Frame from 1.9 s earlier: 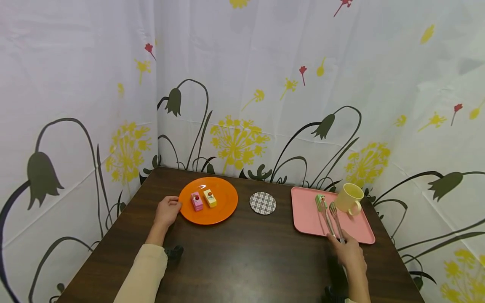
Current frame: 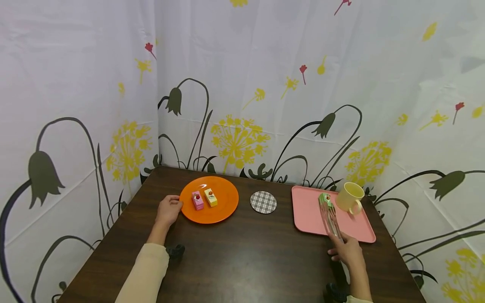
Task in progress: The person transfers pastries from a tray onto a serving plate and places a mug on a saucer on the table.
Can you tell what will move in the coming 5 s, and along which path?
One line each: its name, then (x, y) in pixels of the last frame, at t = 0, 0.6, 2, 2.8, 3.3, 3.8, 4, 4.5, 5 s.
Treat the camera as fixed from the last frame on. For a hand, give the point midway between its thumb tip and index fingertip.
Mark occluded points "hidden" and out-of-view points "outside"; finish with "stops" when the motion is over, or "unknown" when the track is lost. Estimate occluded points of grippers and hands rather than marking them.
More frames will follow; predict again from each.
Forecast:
green pastry: (325, 201) (313, 190) (267, 182) (240, 182) (230, 187) (224, 192) stops
metal tongs with white handles: (337, 237) (324, 231) (281, 225) (258, 219) (250, 220) (246, 222) stops
right hand: (322, 230) (311, 222) (267, 217) (244, 215) (236, 217) (231, 218) stops

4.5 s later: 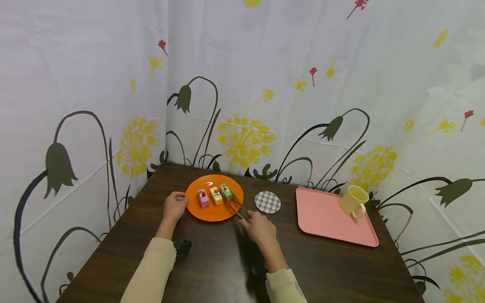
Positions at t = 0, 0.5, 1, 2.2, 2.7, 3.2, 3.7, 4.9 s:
metal tongs with white handles: (248, 220) (248, 220) (252, 223) (292, 232) (311, 243) (335, 253) (349, 258) (347, 258)
right hand: (234, 214) (236, 215) (239, 217) (277, 223) (298, 236) (320, 247) (336, 253) (338, 260)

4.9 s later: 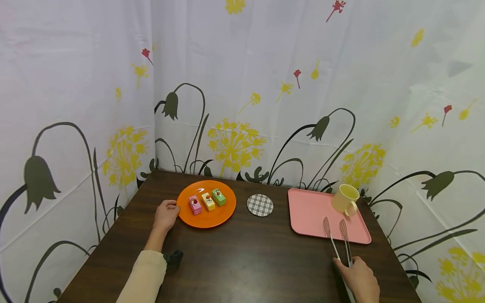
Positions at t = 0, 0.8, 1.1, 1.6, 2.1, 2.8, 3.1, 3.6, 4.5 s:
left hand: (169, 203) (164, 197) (170, 184) (215, 180) (236, 183) (241, 198) stops
right hand: (333, 260) (334, 257) (344, 240) (351, 217) (349, 203) (343, 204) (336, 207) (336, 206) (346, 207)

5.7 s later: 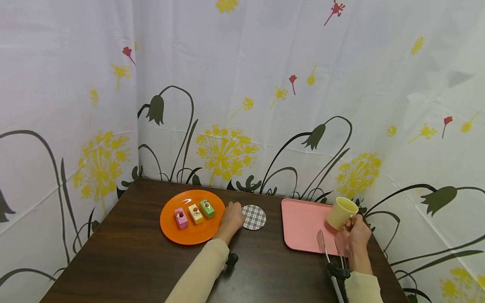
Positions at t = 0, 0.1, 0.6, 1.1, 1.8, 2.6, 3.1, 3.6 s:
yellow mug: (342, 213) (340, 212) (332, 208) (320, 206) (299, 207) (276, 209) (265, 210) (258, 209)
right hand: (342, 216) (341, 215) (335, 212) (323, 210) (306, 211) (281, 211) (270, 210) (263, 209)

